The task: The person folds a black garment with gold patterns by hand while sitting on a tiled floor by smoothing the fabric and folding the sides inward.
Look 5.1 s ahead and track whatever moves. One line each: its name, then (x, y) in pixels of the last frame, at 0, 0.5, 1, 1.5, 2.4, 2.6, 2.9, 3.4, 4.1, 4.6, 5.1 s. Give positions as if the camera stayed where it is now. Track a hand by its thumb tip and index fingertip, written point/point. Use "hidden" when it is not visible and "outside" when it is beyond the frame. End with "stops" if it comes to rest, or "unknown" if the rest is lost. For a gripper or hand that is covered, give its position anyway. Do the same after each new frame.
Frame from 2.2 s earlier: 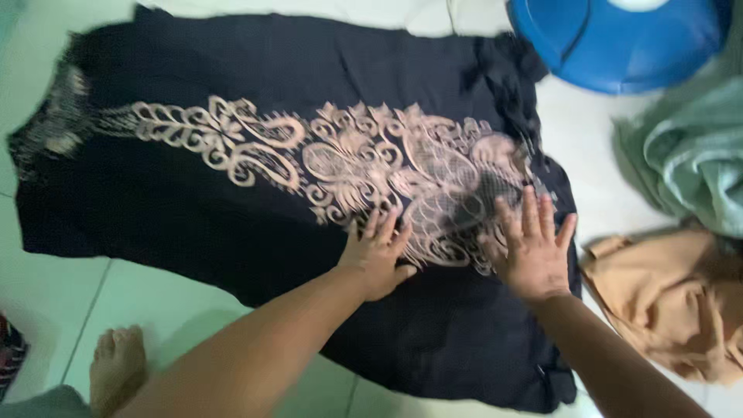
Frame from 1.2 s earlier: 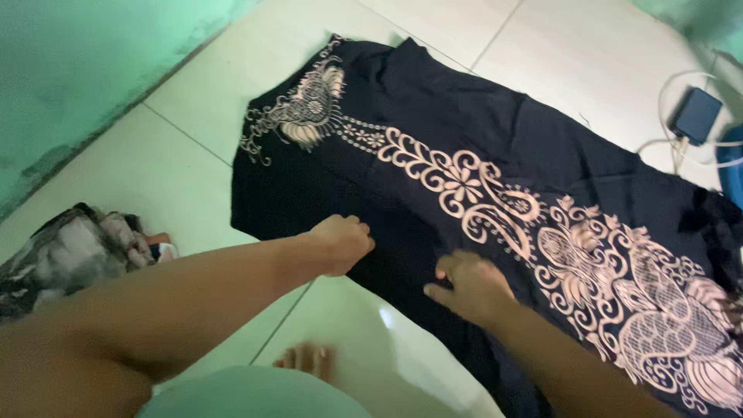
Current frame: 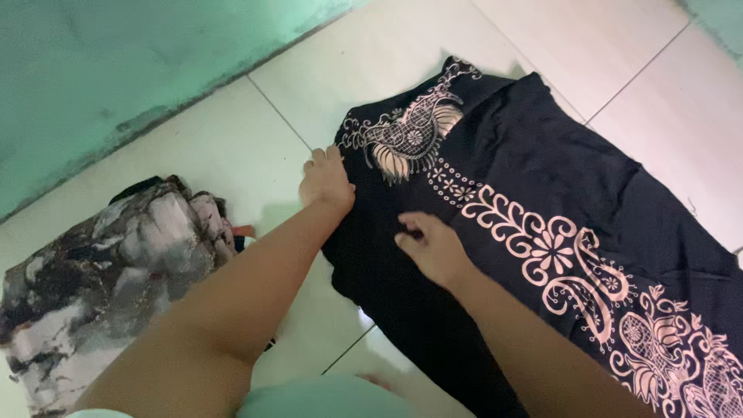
black garment with gold patterns: (569, 273) (560, 273) (531, 265) (535, 270) (535, 270) (535, 270) (535, 270) (535, 270) (526, 258) (513, 236) (506, 209)
left hand: (353, 189)/(332, 159) (338, 190)/(329, 169) (257, 163)/(241, 180) (320, 191)/(310, 157) (439, 179)/(438, 136) (499, 186)/(499, 139) (595, 207)/(593, 154) (585, 149)/(545, 119) (451, 70)/(453, 66) (428, 30)/(423, 22) (403, 9)/outside
right hand: (397, 239)/(402, 217) (351, 218)/(356, 203) (313, 216)/(316, 196) (324, 214)/(324, 188) (530, 249)/(533, 198) (599, 263)/(596, 204) (609, 232)/(630, 177) (615, 224)/(632, 178) (517, 119)/(528, 101) (483, 125)/(501, 102) (484, 130)/(508, 100)

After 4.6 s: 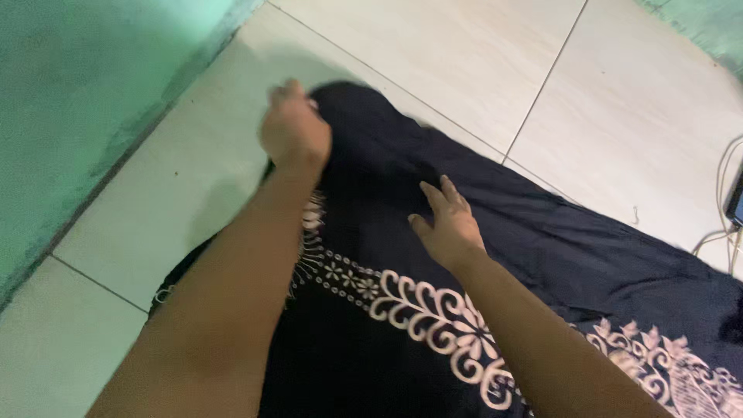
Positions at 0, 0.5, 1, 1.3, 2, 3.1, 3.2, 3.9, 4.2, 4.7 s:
black garment with gold patterns: (482, 354) (467, 356) (493, 368) (493, 368) (493, 368) (493, 368) (493, 368) (493, 368) (493, 368) (534, 391)
left hand: (308, 106)/(297, 97) (265, 86)/(259, 69) (403, 233)/(390, 179) (424, 202)/(410, 158) (552, 309)/(536, 259) (626, 394)/(618, 341) outside/(612, 395) outside outside outside
right hand: (411, 221)/(426, 182) (414, 226)/(434, 177) (454, 256)/(493, 231) (505, 252)/(525, 217) (625, 339)/(640, 300) (681, 383)/(705, 355) (658, 416)/(678, 381) outside outside outside

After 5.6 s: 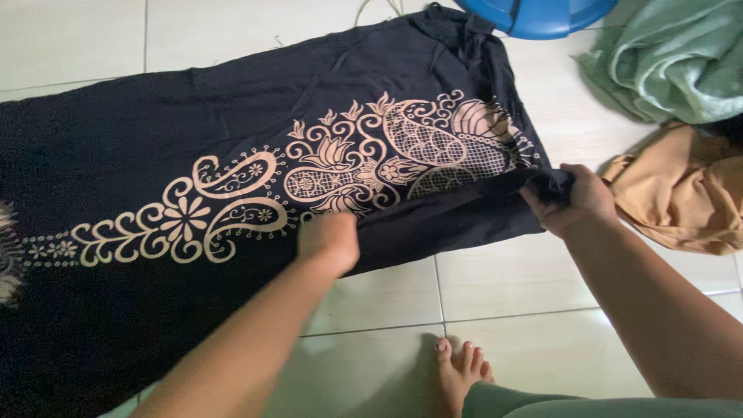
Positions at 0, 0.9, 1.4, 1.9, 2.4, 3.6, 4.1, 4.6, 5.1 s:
black garment with gold patterns: (238, 203) (241, 176) (235, 163) (235, 163) (235, 163) (246, 162) (259, 159) (253, 177) (259, 186)
left hand: (342, 229)/(347, 234) (319, 158)/(316, 145) (378, 226)/(357, 185) (314, 213)/(301, 199) (214, 196)/(201, 184) (251, 237)/(251, 231) (180, 221)/(186, 224) (82, 230)/(83, 224) (0, 224)/(1, 221)
right hand: (565, 166)/(548, 168) (551, 144)/(549, 151) (441, 196)/(453, 161) (407, 173)/(400, 153) (305, 161)/(303, 150) (258, 230)/(251, 221) (243, 200)/(252, 198) (245, 194)/(260, 186) (256, 190)/(263, 179)

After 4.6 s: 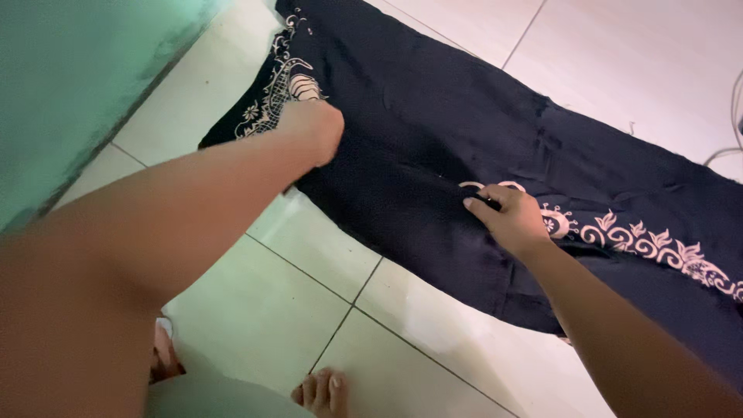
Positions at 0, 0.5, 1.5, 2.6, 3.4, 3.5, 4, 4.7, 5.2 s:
left hand: (318, 142)/(319, 135) (266, 95)/(265, 91) (354, 203)/(360, 154) (554, 305)/(588, 268) (571, 385)/(604, 364) (575, 391)/(605, 372) (639, 316)/(642, 278) (625, 246)/(615, 207) (597, 158)/(593, 128)
right hand: (469, 205)/(478, 204) (465, 200)/(472, 192) (432, 239)/(449, 196) (670, 336)/(677, 291) (701, 399)/outside (714, 401)/outside (705, 320)/(715, 292) (694, 240)/(694, 224) (699, 204)/(679, 148)

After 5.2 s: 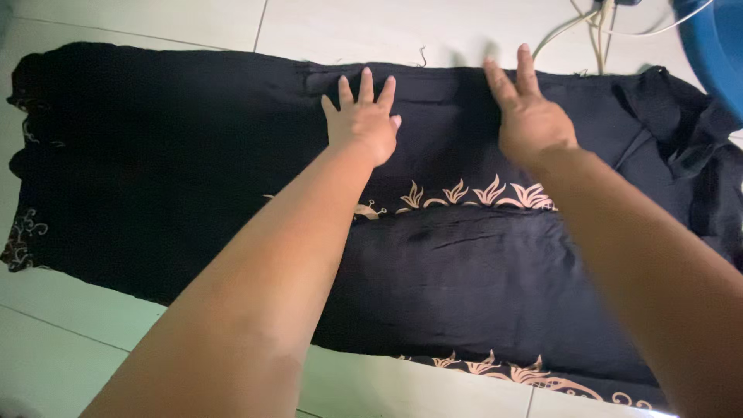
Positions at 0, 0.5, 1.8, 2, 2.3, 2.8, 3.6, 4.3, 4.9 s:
black garment with gold patterns: (342, 203) (373, 222) (348, 290) (329, 317) (329, 317) (321, 316) (363, 265) (320, 257) (320, 257)
left hand: (402, 116)/(393, 76) (431, 117)/(470, 73) (420, 282)/(398, 275) (438, 298)/(433, 259) (469, 327)/(468, 283) (513, 359)/(522, 306) (530, 343)/(550, 295) (520, 284)/(530, 236) (483, 279)/(471, 227)
right hand: (536, 129)/(501, 63) (500, 155)/(504, 131) (525, 290)/(528, 261) (502, 289)/(513, 266) (566, 252)/(543, 203) (569, 239)/(562, 202) (660, 316)/(670, 321) (550, 260)/(557, 222) (596, 245)/(646, 206)

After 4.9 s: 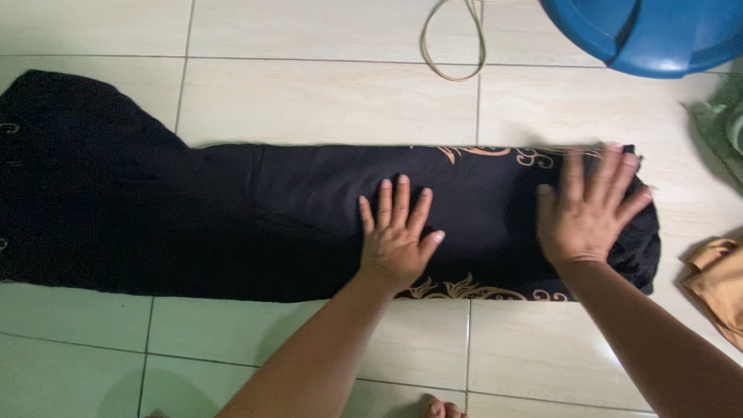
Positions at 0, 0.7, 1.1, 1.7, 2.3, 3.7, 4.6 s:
black garment with gold patterns: (267, 221) (267, 221) (267, 221) (215, 203) (219, 231) (234, 182) (214, 204)
left hand: (443, 235)/(427, 190) (355, 250)/(341, 207) (307, 210)/(305, 165) (183, 147)/(189, 143) (113, 107)/(175, 149) (120, 160)/(117, 157) (94, 177)/(102, 174)
right hand: (542, 190)/(578, 147) (462, 213)/(477, 164) (351, 162)/(361, 116) (191, 139)/(220, 120) (159, 136)/(187, 125) (150, 215)/(152, 200) (94, 221)/(83, 179)

